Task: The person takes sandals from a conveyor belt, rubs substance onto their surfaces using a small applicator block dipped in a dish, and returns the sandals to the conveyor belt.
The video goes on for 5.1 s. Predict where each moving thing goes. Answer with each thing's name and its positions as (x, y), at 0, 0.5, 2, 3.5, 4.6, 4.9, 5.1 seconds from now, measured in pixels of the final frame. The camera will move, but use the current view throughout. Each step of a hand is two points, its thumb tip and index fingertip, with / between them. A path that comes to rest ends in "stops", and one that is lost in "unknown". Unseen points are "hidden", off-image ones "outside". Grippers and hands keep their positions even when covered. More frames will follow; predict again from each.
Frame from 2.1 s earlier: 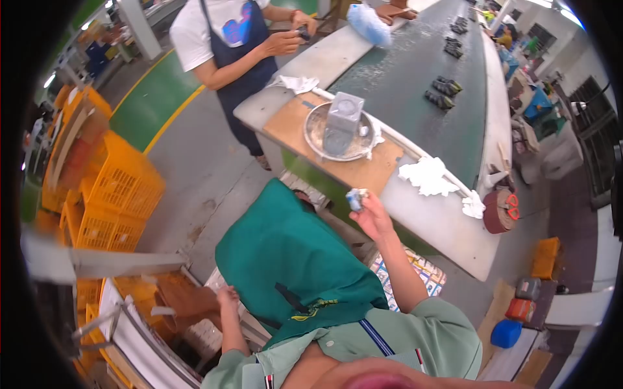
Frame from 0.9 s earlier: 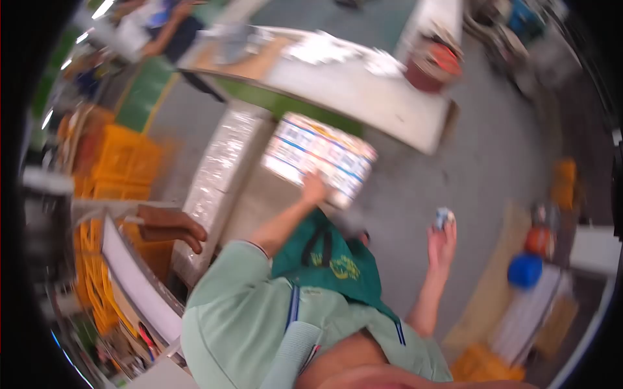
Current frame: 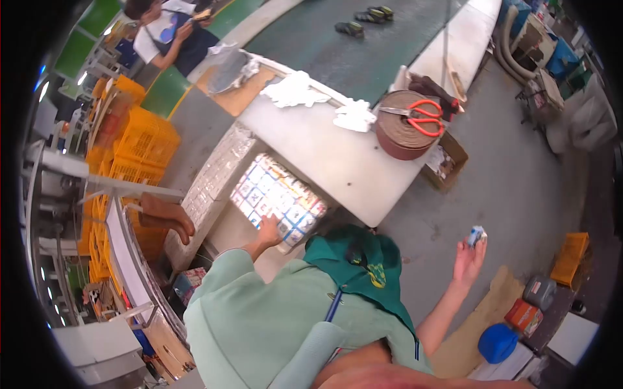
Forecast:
small blue and cream applicator block: (476, 236) (507, 166) (340, 235) (185, 129) (235, 98) (223, 100) (208, 98)
left hand: (281, 238)/(273, 215) (290, 253)/(276, 248) (302, 328)/(303, 328) (195, 176)/(196, 182) (204, 148)/(204, 155) (181, 148)/(182, 150) (187, 162)/(186, 167)
right hand: (479, 240)/(483, 228) (512, 169)/(510, 164) (348, 235)/(338, 224) (186, 127)/(187, 123) (237, 95)/(235, 93) (225, 96)/(223, 95) (210, 93)/(208, 93)

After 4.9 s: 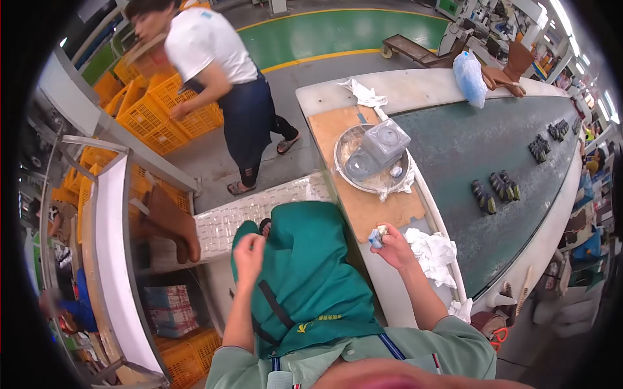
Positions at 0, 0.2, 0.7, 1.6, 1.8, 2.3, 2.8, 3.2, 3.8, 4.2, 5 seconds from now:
small blue and cream applicator block: (377, 236) (360, 218) (338, 210) (413, 251) (415, 251) (429, 258) (420, 261) (418, 268) (410, 245) (422, 246) (432, 264)
left hand: (264, 241)/(261, 240) (248, 231)/(241, 231) (260, 219)/(258, 223) (279, 252)/(268, 256) (282, 258)/(272, 266) (260, 243)/(260, 250) (260, 251)/(260, 250) outside outside/(119, 380) (152, 383)/(109, 330) outside
right hand: (385, 237)/(379, 225) (369, 218)/(360, 204) (347, 214)/(341, 198) (422, 253)/(419, 240) (424, 255)/(421, 241) (436, 262)/(434, 249) (428, 266)/(426, 253) (427, 273)/(424, 260) (420, 248)/(415, 236) (429, 250)/(427, 238) (440, 267)/(439, 253)

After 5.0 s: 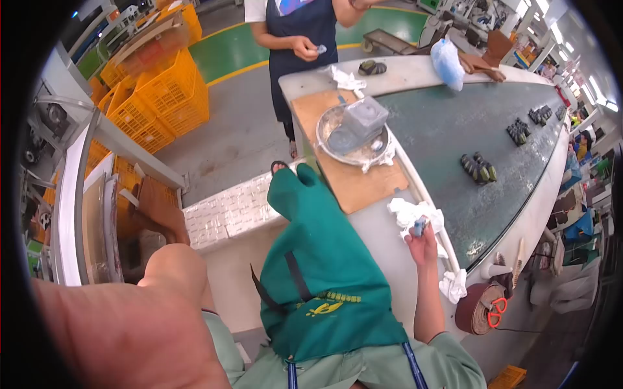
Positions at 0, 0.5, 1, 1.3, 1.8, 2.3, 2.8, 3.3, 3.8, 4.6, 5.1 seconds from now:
left hand: (153, 354)/(102, 267) (225, 216)/(220, 108) (355, 186)/(355, 174) (358, 208)/(357, 201) (363, 207)/(362, 203) (364, 211)/(365, 206) (366, 213)/(363, 213) (366, 212)/(363, 212) (367, 212)/(363, 212) (366, 213)/(364, 211) (384, 197)/(383, 200)

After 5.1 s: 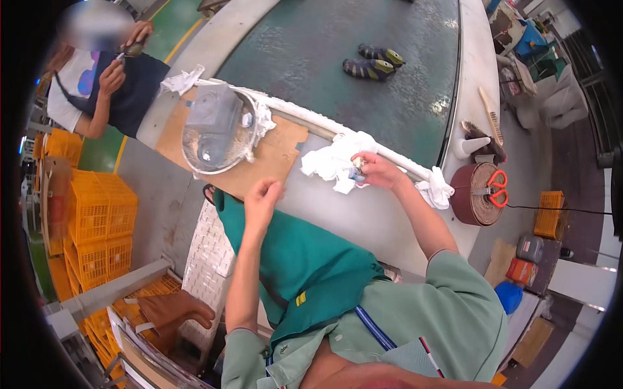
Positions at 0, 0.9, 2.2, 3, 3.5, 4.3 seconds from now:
small blue and cream applicator block: (357, 170) (349, 172) (294, 160) (218, 148) (227, 151) (226, 167)
navy and olive green sandal: (368, 69) (365, 70) (215, 235) (217, 233) (224, 227) (246, 235)
left hand: (280, 183)/(283, 183) (377, 56)/(373, 73) (226, 239)/(226, 215) (239, 240)/(230, 219) (228, 219)/(200, 208) (243, 221)/(218, 210)
right hand: (364, 168)/(351, 159) (356, 172)/(338, 169) (299, 153)/(292, 146) (215, 152)/(221, 137) (232, 148)/(223, 131) (240, 170)/(219, 146)

